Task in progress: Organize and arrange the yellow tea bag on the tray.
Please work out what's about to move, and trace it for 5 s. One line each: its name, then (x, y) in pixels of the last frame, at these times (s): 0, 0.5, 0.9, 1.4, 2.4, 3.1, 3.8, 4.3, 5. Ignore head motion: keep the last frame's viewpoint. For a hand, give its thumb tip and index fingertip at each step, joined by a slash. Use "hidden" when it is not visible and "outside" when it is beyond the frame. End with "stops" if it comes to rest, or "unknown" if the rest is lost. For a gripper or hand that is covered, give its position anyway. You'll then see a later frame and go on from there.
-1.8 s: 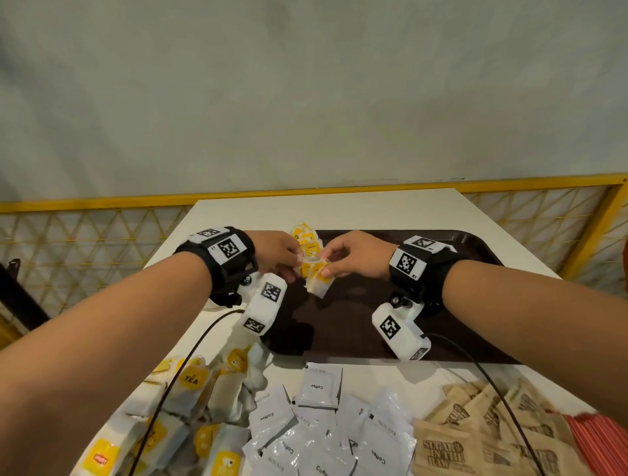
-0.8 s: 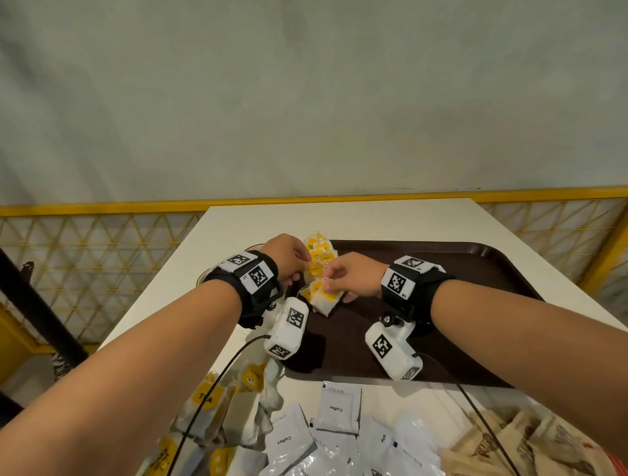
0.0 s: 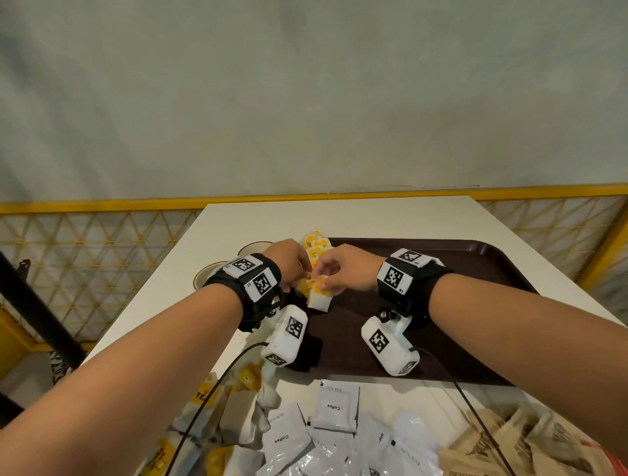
tea bag with yellow tag: (320, 295) (325, 287) (321, 286) (306, 296) stops
left hand: (304, 269)/(310, 273) (287, 269)/(293, 262) (300, 275)/(299, 275) (292, 270)/(301, 271) (303, 276)/(306, 252) (294, 233)/(297, 235) (305, 235)/(308, 237) (301, 231)/(306, 227) (306, 239)/(308, 230)
right hand: (320, 286)/(314, 282) (332, 278)/(325, 274) (328, 277)/(322, 271) (313, 287)/(310, 281) (328, 265)/(327, 251) (340, 248)/(340, 243) (327, 245)/(330, 236) (339, 243)/(328, 243) (324, 248)/(321, 246)

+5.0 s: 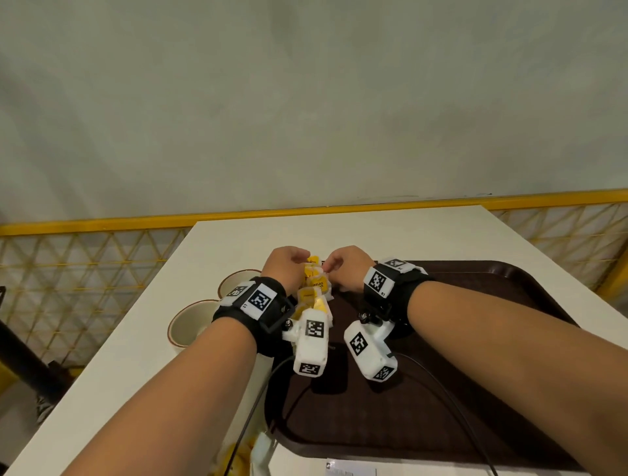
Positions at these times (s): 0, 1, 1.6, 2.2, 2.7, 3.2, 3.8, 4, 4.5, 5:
tea bag with yellow tag: (322, 286) (322, 286) (322, 286) (322, 286) (322, 286) (322, 286) (325, 288) (324, 289) (313, 287) (308, 286)
left hand: (305, 266)/(307, 254) (301, 264)/(297, 268) (292, 268)/(294, 262) (293, 265)/(295, 271) (296, 270)/(303, 272) (299, 267)/(302, 268) (299, 285)/(298, 288) (298, 297)/(297, 289) (292, 308)/(293, 305) (303, 296)/(301, 290)
right hand: (326, 276)/(322, 274) (320, 270)/(315, 269) (330, 271)/(324, 268) (318, 268)/(320, 272) (319, 278)/(318, 269) (316, 285)/(320, 280) (320, 293)/(324, 279) (328, 296)/(324, 283) (317, 286)/(314, 280) (333, 281)/(329, 281)

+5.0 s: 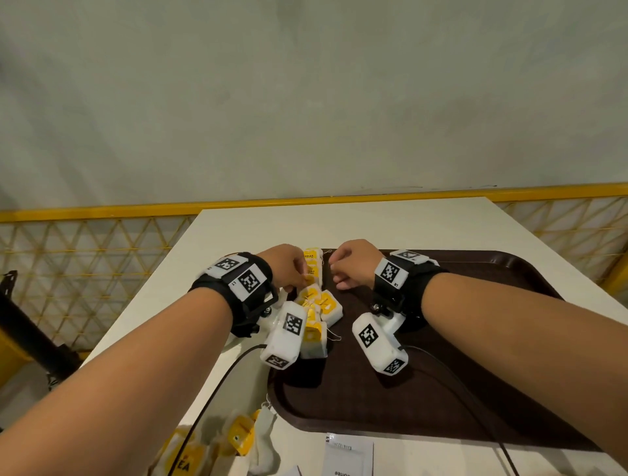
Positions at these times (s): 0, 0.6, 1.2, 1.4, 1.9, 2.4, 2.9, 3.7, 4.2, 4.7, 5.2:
tea bag with yellow tag: (314, 339) (314, 339) (314, 339) (314, 339) (314, 339) (314, 339) (314, 351) (300, 363) (300, 363) (301, 374) (300, 376)
tea bag with yellow tag: (312, 316) (312, 316) (312, 316) (312, 316) (312, 316) (312, 316) (308, 322) (299, 347) (299, 347) (299, 347) hidden
tea bag with yellow tag: (329, 307) (327, 307) (321, 292) (310, 293) (309, 287) (309, 287) hidden hidden hidden hidden hidden
left hand: (306, 281)/(304, 276) (308, 272)/(301, 276) (296, 305)/(297, 305) (294, 315)/(298, 315) (293, 289)/(295, 290) (296, 305)/(290, 310) (302, 301)/(305, 302) (282, 336)/(288, 342) (282, 367)/(283, 362) (302, 355)/(290, 348) (294, 332)/(297, 320)
right hand: (335, 268)/(331, 268) (328, 305)/(327, 293) (329, 294)/(319, 282) (315, 294)/(305, 286) (330, 286)/(323, 282) (313, 301)/(320, 304) (321, 341)/(321, 321) (318, 336)/(321, 329) (329, 349)/(324, 348) (315, 338)/(315, 334) (304, 370)/(316, 354)

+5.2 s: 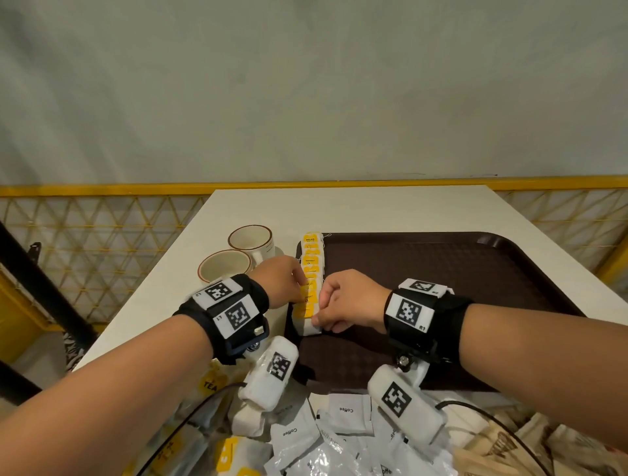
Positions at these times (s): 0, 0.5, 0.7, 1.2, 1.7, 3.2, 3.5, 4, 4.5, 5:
tea bag with yellow tag: (310, 317) (312, 312) (312, 313) (311, 309) (308, 309) (307, 300) (307, 299) (310, 276) (312, 305) (309, 305)
left hand: (303, 292)/(306, 283) (309, 290)/(302, 294) (307, 282)/(306, 282) (312, 292)/(294, 299) (301, 295)/(296, 296) (298, 236)/(312, 248) (298, 227)/(309, 245) (300, 209)/(305, 228) (294, 212)/(295, 227) (297, 244)/(310, 257)
right hand: (312, 322)/(323, 308) (323, 317)/(327, 305) (325, 317)/(328, 305) (326, 316)/(327, 307) (311, 328)/(320, 318) (320, 276)/(303, 263) (318, 265)/(305, 270) (326, 252)/(312, 238) (325, 256)/(317, 253) (319, 280)/(302, 279)

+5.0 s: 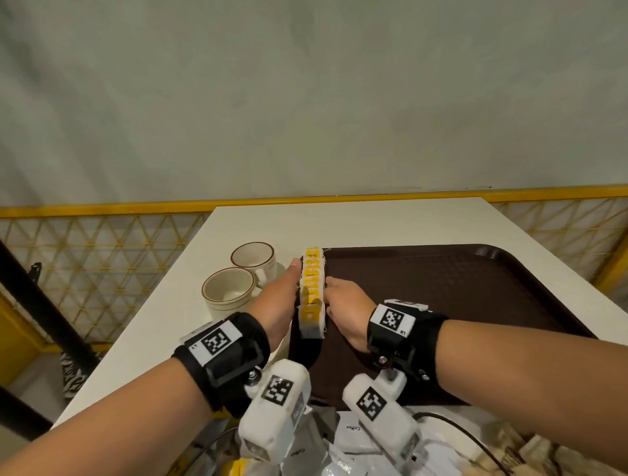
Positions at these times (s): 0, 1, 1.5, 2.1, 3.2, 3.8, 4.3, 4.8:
bunch of tea bags: hidden (251, 433) (250, 399) (349, 327) (422, 356) (417, 370) (414, 378) (428, 372)
tea bag with yellow tag: hidden hidden hidden hidden (366, 370) (365, 353) (372, 355) (389, 382)
left hand: (300, 261)/(312, 273) (209, 471)/(240, 400) (185, 405)/(193, 395) (323, 301)/(318, 293) (369, 380)/(365, 328) (363, 367)/(358, 358) (370, 368)/(370, 355) (371, 380)/(389, 386)
right hand: (322, 296)/(304, 295) outside/(231, 406) (253, 394)/(240, 382) (353, 318)/(347, 300) (403, 369)/(411, 341) (403, 374)/(405, 352) (397, 382)/(397, 360) (405, 375)/(410, 356)

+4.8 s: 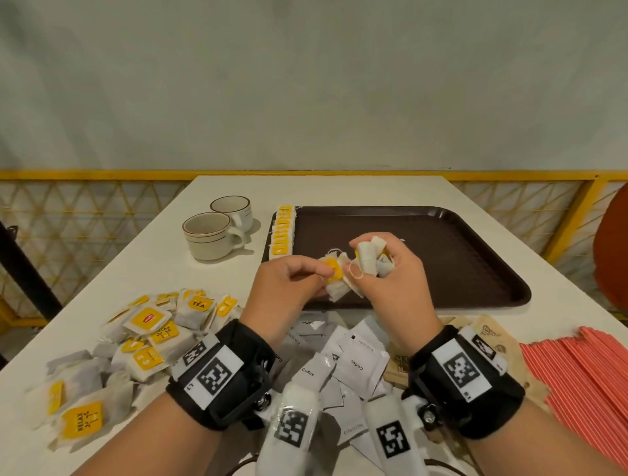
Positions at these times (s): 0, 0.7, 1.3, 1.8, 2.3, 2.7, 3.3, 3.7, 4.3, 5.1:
bunch of tea bags: (363, 264) (353, 268) (360, 262) (385, 256) (380, 258) (374, 259) (379, 157) (376, 157) (374, 173) (397, 185)
tea bag with yellow tag: (335, 276) (334, 291) (337, 285) (331, 273) (317, 268) (338, 280) (334, 171) (334, 177) (327, 196) (313, 197)
left hand: (321, 279)/(333, 274) (328, 266)/(333, 260) (343, 270)/(346, 261) (326, 264)/(329, 260) (314, 265)/(311, 240) (328, 266)/(330, 258) (329, 163)/(326, 152) (325, 152)/(333, 150) (314, 181)/(344, 181) (319, 173)/(327, 181)
right hand: (346, 266)/(349, 248) (332, 277)/(333, 257) (341, 270)/(342, 252) (356, 254)/(356, 246) (349, 263)/(350, 258) (340, 265)/(343, 261) (344, 156)/(351, 158) (342, 167)/(342, 156) (346, 182)/(341, 175) (359, 160)/(352, 173)

